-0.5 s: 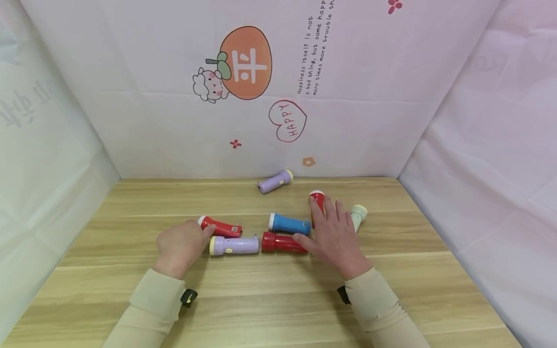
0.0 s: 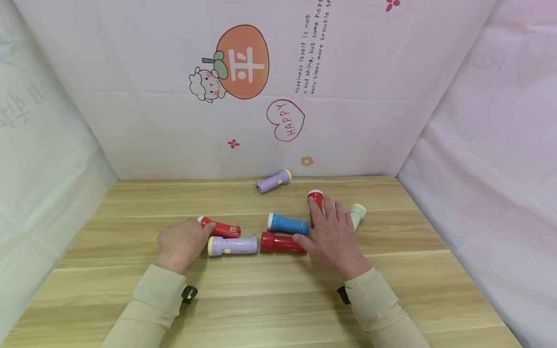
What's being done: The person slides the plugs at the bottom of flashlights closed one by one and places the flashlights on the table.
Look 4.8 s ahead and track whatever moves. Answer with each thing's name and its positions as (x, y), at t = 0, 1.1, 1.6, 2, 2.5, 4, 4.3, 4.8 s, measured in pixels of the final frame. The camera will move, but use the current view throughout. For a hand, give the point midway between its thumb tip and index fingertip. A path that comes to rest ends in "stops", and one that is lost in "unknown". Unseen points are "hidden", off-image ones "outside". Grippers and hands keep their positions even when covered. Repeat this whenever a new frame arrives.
red flashlight with white rim: (218, 228) (219, 228) (220, 227) (220, 225) (220, 222) (224, 220) stops
left hand: (209, 237) (209, 231) (210, 227) (210, 223) (212, 217) (224, 225) (226, 225) (230, 223)

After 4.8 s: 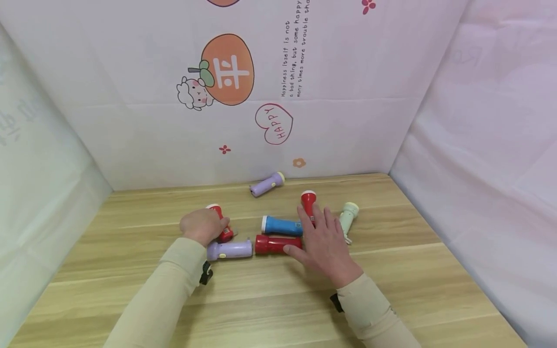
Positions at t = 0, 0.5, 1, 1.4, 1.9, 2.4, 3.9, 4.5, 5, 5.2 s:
red flashlight with white rim: (220, 223) (224, 222) (226, 222) (227, 223) (232, 221) (232, 215) (237, 216) (242, 219) stops
left hand: (224, 227) (229, 229) (231, 230) (232, 230) (236, 228) (236, 221) (242, 217) (249, 220) stops

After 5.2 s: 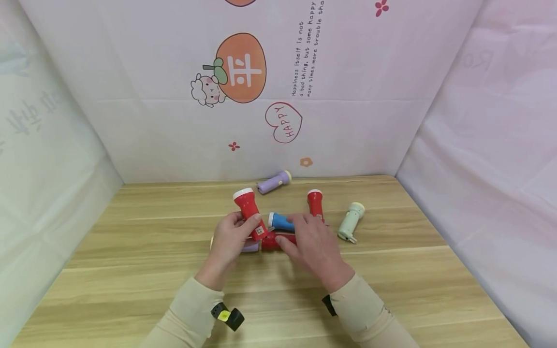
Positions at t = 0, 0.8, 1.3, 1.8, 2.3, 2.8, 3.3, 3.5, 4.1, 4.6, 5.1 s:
right hand: (288, 231) (279, 238) stops

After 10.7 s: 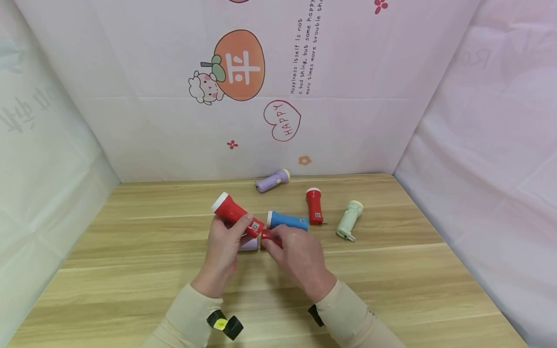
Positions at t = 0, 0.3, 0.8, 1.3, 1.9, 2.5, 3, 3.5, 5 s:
red flashlight with white rim: (238, 216) (227, 212) (207, 210) (195, 209) (184, 215) (178, 222) (174, 227) (173, 230) (169, 230)
left hand: (249, 211) (238, 209) (218, 207) (205, 206) (192, 214) (186, 228) (181, 236) stops
right hand: (270, 240) (277, 237) (283, 230) (286, 229) stops

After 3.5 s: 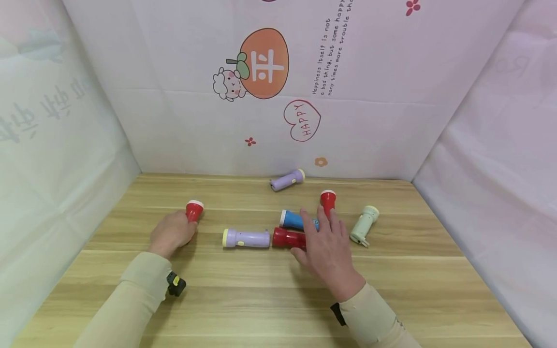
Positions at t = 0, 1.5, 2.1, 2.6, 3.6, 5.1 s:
left hand: (196, 229) (193, 228) (194, 229) (194, 229) (192, 227) (249, 233)

